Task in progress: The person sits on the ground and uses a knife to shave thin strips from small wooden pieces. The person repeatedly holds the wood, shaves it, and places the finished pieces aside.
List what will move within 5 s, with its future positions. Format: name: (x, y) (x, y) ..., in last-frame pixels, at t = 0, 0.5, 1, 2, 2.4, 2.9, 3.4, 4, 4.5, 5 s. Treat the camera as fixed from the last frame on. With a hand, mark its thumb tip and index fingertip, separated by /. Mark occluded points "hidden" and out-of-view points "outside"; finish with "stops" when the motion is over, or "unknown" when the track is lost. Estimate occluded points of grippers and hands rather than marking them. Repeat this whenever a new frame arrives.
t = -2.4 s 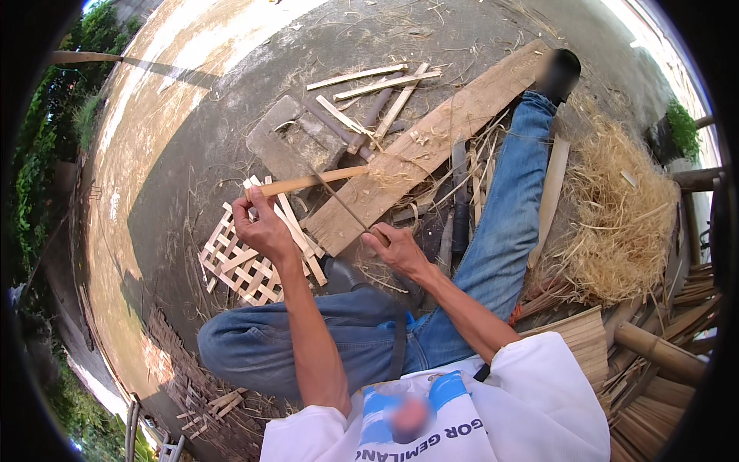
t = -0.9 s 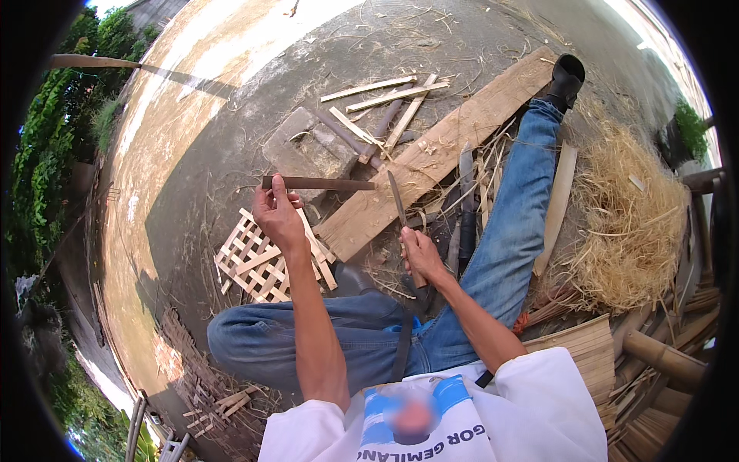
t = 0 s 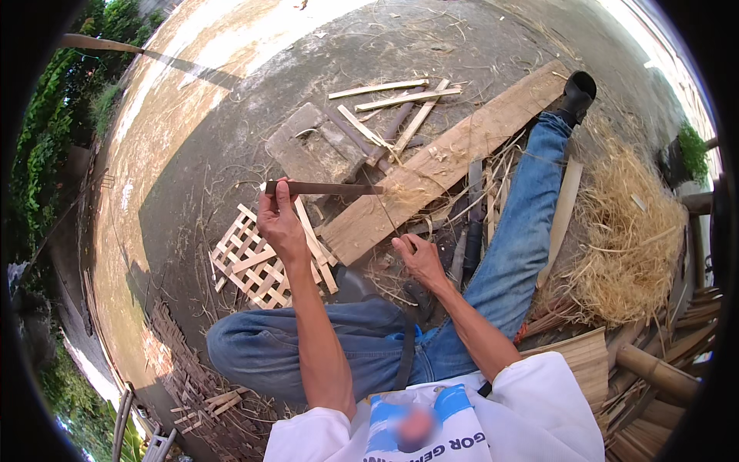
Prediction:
knife with wooden handle: (395, 229) (370, 224) (401, 226) (399, 231) (403, 227) (406, 206) (401, 222) (410, 218) (465, 135) (400, 122)
thin bamboo strip with dark outer side: (324, 188) (327, 188) (324, 189) (327, 190) (325, 190) (347, 185) (373, 182) (385, 232) (405, 226) (388, 186)
left hand: (280, 185)/(286, 180) (281, 183)/(286, 178) (278, 184)/(283, 178) (288, 187)/(271, 177) (282, 185)/(269, 175) (373, 213)/(370, 201) (375, 230)/(379, 227) (389, 258)/(386, 239) (407, 263)/(404, 243) (396, 187)/(398, 173)
right hand: (394, 241)/(404, 249) (380, 249)/(387, 248) (404, 240)/(411, 252) (396, 244)/(405, 253) (401, 242)/(411, 250) (388, 235)/(396, 238) (432, 237)/(446, 232) (441, 232)/(451, 231) (448, 162)/(448, 170) (403, 188)/(403, 161)

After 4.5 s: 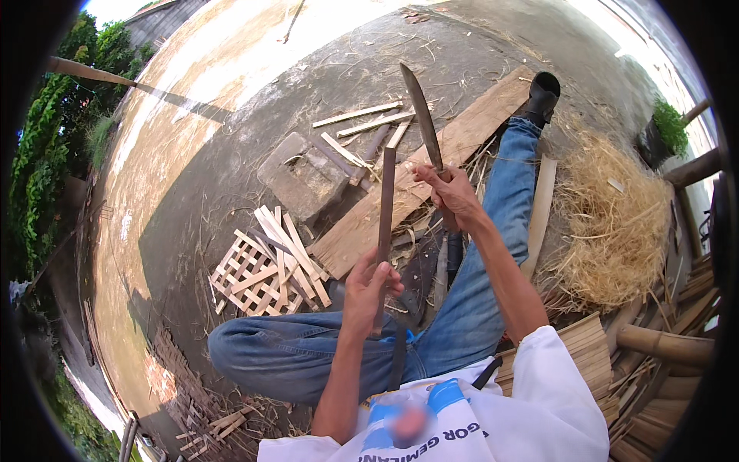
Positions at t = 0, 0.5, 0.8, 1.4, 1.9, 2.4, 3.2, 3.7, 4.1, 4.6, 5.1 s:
knife with wooden handle: (432, 144) (366, 137) (383, 195) (370, 198) (370, 196) (402, 204) (413, 226) (429, 231) (402, 235) (408, 242) (411, 236)
thin bamboo strip with dark outer side: (385, 231) (362, 193) (351, 189) (365, 203) (366, 202) (333, 213) (357, 198) (387, 198) (339, 225) (354, 228) (343, 228)
left hand: (388, 264)/(386, 248) (370, 194)/(373, 183) (360, 200)/(351, 180) (375, 209)/(367, 189) (374, 208)/(368, 187) (305, 201)/(314, 200) (339, 201)/(341, 217) (286, 202)/(276, 198) (315, 197)/(318, 189) (333, 200)/(337, 193) (309, 199)/(308, 189)
right hand: (418, 170)/(421, 179) (372, 191)/(373, 169) (379, 227)/(379, 201) (388, 216)/(371, 208) (390, 215)/(371, 206) (398, 237)/(405, 232) (394, 242)/(401, 247) (411, 245)/(416, 251) (392, 263)/(397, 266) (398, 266)/(406, 271) (400, 259)/(405, 258)

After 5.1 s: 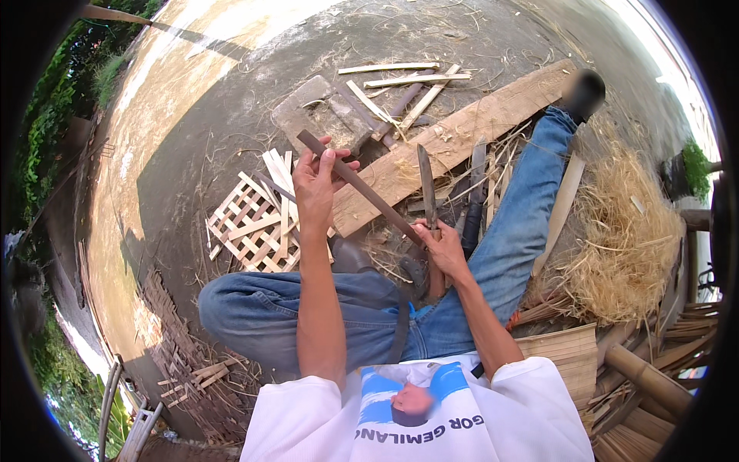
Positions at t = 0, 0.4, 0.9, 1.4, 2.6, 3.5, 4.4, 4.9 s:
knife with wooden handle: (430, 206) (446, 211) (423, 217) (357, 204) (381, 202) (410, 207) (411, 161) (408, 157)
thin bamboo strip with dark outer side: (360, 186) (328, 162) (331, 165) (333, 170) (332, 168) (336, 165) (394, 161) (396, 161)
left hand: (329, 149)/(329, 139) (307, 156)/(287, 144) (306, 156)/(303, 155) (308, 164)/(304, 159) (307, 160)/(308, 157) (328, 158)/(312, 146) (399, 177)/(392, 147) (401, 172)/(395, 143)
right hand: (415, 227)/(419, 226) (431, 222)/(428, 227) (419, 228)/(425, 219) (371, 227)/(372, 206) (393, 222)/(391, 203) (414, 212)/(403, 218) (431, 179)/(415, 203) (427, 177)/(416, 207)

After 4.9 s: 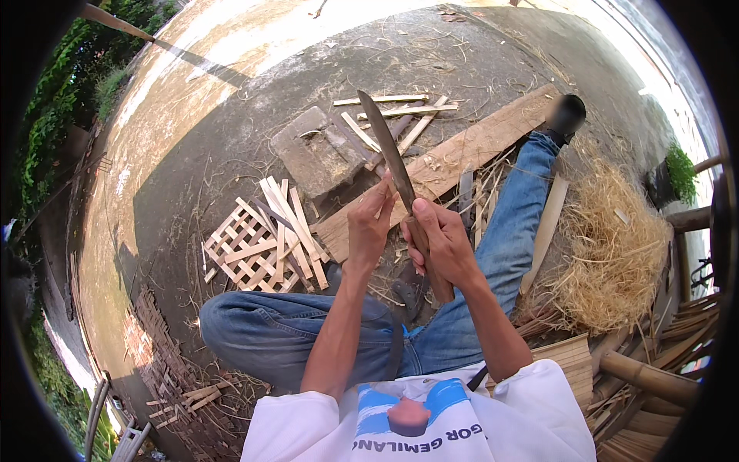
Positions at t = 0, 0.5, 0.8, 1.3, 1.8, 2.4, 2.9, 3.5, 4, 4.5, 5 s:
knife with wooden handle: (402, 181) (403, 182) (403, 180) (399, 178) (397, 173) (381, 189) (353, 175) (386, 232) (360, 225) (379, 237) (382, 237)
thin bamboo strip with dark outer side: (390, 187) (391, 185) (393, 185) (393, 185) (393, 181) (385, 165) (378, 179) (346, 188) (339, 196) (332, 199) (331, 202)
left hand: (394, 197)/(389, 170) (394, 198)/(389, 171) (396, 199)/(391, 172) (394, 198)/(391, 169) (395, 203)/(376, 169) (412, 105)/(414, 76) (355, 180)/(344, 164) (301, 189)/(296, 176) (298, 202)/(285, 189) (288, 199)/(279, 187) (288, 202)/(282, 190)
right hand: (420, 199)/(409, 228) (419, 201)/(405, 224) (418, 201)/(400, 212) (416, 208)/(405, 184) (411, 203)/(401, 180) (395, 217)/(391, 194) (377, 211)/(372, 189) (393, 239)/(394, 247) (362, 243)/(364, 262) (377, 252)/(382, 267) (382, 255)/(388, 270)

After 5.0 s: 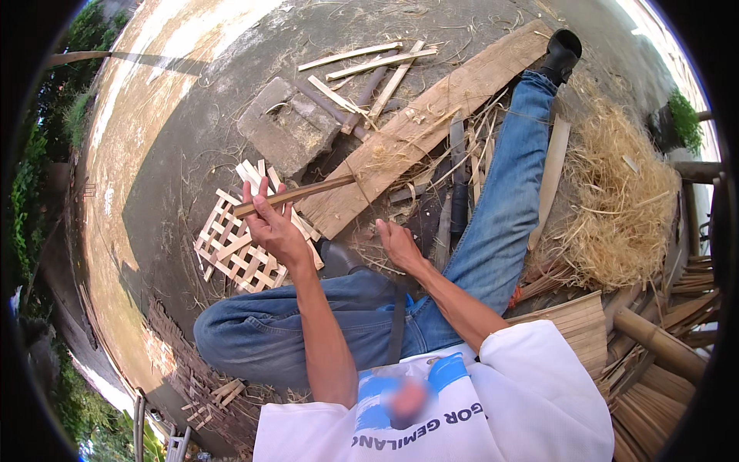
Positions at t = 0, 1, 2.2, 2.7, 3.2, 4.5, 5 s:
knife with wooden handle: (369, 206) (385, 217) (418, 192) (479, 180) (487, 168) (425, 56) (476, 48)
thin bamboo strip with dark outer side: (294, 194) (244, 203) (295, 211) stops
left hand: (255, 198)/(248, 184) (200, 155)/(197, 156) (369, 199)/(361, 187) (412, 180)/(402, 159) (424, 164)/(417, 161) unknown
right hand: (372, 226)/(382, 239) (389, 218)/(396, 240) (409, 199)/(415, 208) (466, 182)/(470, 182) (475, 180)/(482, 180) (409, 55)/(414, 58) (453, 45)/(455, 44)

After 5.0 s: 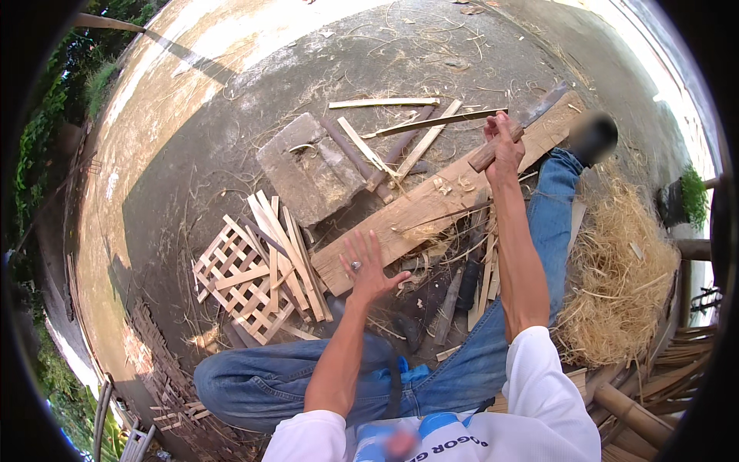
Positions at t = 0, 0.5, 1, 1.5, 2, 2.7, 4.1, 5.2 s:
knife with wooden handle: (520, 125) (469, 145) (452, 135) (420, 234) (399, 264) (365, 271) (353, 273) (413, 264)
thicker bamboo strip with dark outer side: (440, 120) (436, 139) (422, 149) (399, 237) (321, 221) (366, 252) (352, 244) (363, 225)
left hand: (410, 276)/(369, 233) (405, 278)/(368, 233) (412, 283)/(371, 236) (357, 211)/(356, 208) (286, 202)/(287, 186) (334, 243)/(333, 227) (314, 238)/(308, 227) (342, 217)/(325, 193)
right hand: (498, 118)/(500, 115) (452, 142)/(452, 141) (431, 135)/(436, 137) (413, 271)/(415, 263) (393, 292)/(398, 291) (385, 310)/(385, 315) (373, 308)/(380, 313) (411, 284)/(410, 297)

